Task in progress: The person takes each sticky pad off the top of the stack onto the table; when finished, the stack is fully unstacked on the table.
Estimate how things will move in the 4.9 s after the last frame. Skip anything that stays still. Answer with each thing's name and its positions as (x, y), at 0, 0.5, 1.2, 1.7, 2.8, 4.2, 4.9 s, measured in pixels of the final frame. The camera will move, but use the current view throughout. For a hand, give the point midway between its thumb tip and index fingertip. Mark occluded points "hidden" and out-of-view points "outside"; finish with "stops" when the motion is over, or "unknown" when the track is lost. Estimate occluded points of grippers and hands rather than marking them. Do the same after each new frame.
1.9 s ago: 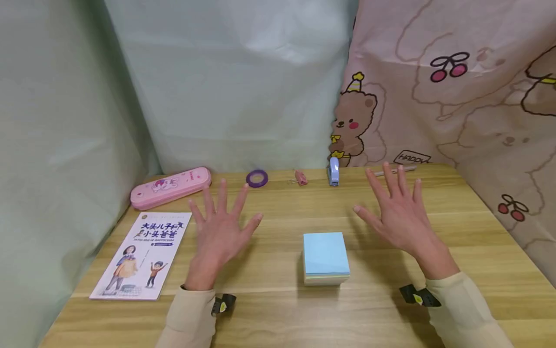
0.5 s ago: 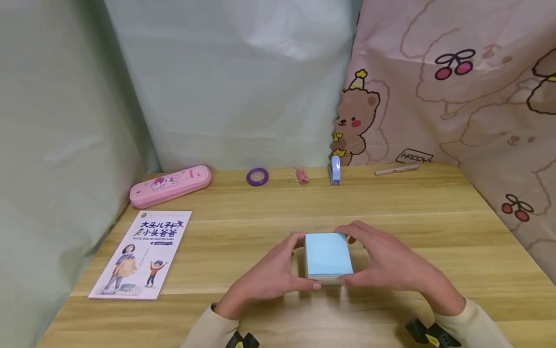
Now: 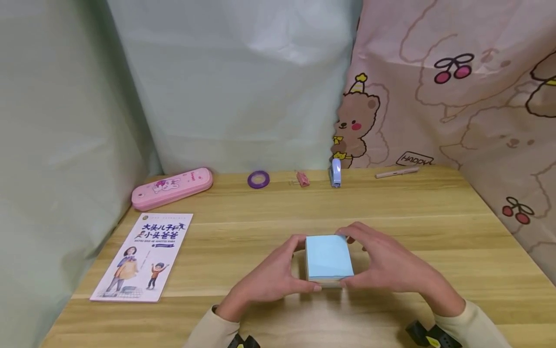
blue sticky note pad: (329, 256) (333, 239) (302, 193) (278, 188) (259, 204) stops
right hand: (327, 260) (331, 243) (302, 196) (278, 190) (254, 205) (284, 190) (328, 251)

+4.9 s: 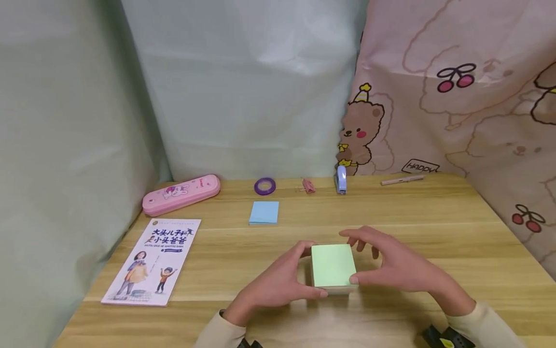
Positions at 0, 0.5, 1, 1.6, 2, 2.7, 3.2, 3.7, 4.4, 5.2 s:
green sticky note pad: (334, 265) (334, 265) (334, 266) (335, 265) (338, 259) (345, 220) (329, 204) (316, 204) (306, 210) (302, 212)
right hand: (335, 255) (331, 266) (332, 269) (333, 268) (337, 261) (343, 225) (329, 206) (315, 205) (302, 210) (299, 211)

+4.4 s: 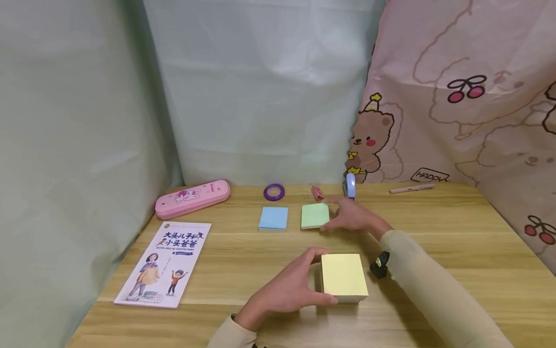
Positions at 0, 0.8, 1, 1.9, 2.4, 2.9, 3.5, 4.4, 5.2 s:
right hand: (311, 215) (308, 216) (308, 217) (306, 218) (316, 211) (337, 216) (345, 263) (340, 277) (343, 276)

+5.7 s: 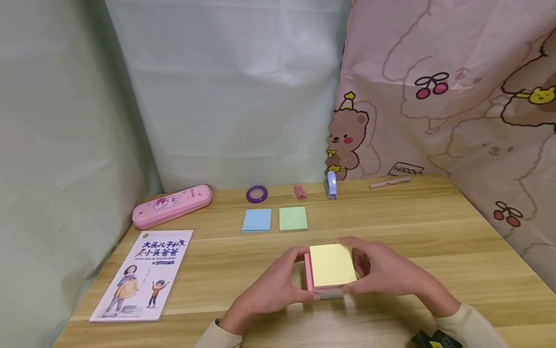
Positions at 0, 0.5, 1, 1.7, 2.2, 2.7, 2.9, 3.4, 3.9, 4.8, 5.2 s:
yellow sticky note pad: (333, 265) (337, 252) (337, 215) (327, 216) stops
right hand: (329, 268) (333, 254) (335, 217) (324, 216) (324, 216) (324, 216) (324, 216) (323, 216) (323, 211) (328, 256) (327, 273)

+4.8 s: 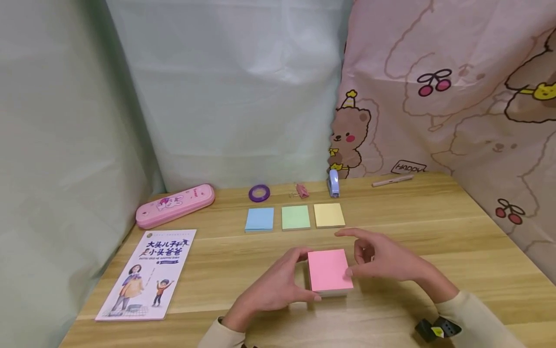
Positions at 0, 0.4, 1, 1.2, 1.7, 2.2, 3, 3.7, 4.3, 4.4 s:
pink sticky note pad: (330, 270) (329, 269) (330, 270) (330, 270) (330, 269) (331, 268) (337, 262) (369, 213) stops
right hand: (331, 254) (329, 271) (326, 275) (326, 275) (326, 275) (327, 273) (335, 262) (366, 215) (362, 212) (362, 213)

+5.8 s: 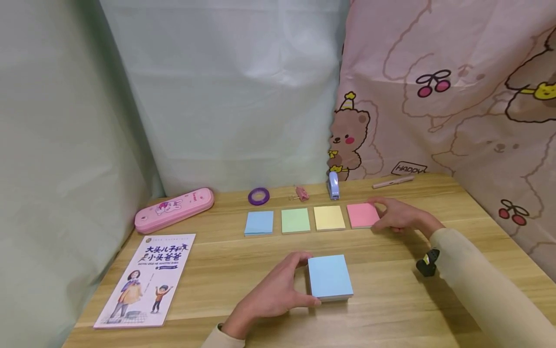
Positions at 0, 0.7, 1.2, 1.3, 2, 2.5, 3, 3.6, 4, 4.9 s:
blue sticky note pad: (330, 276) (330, 276) (330, 276) (330, 276) (333, 279) (333, 279) (333, 285) (334, 284) (339, 283) (376, 247)
left hand: (307, 278) (308, 278) (307, 278) (307, 277) (310, 280) (311, 282) (310, 290) stops
right hand: (361, 217) (360, 209) (345, 237) (341, 245) (328, 278) (325, 283) (325, 287) (331, 285) (335, 284) (373, 249)

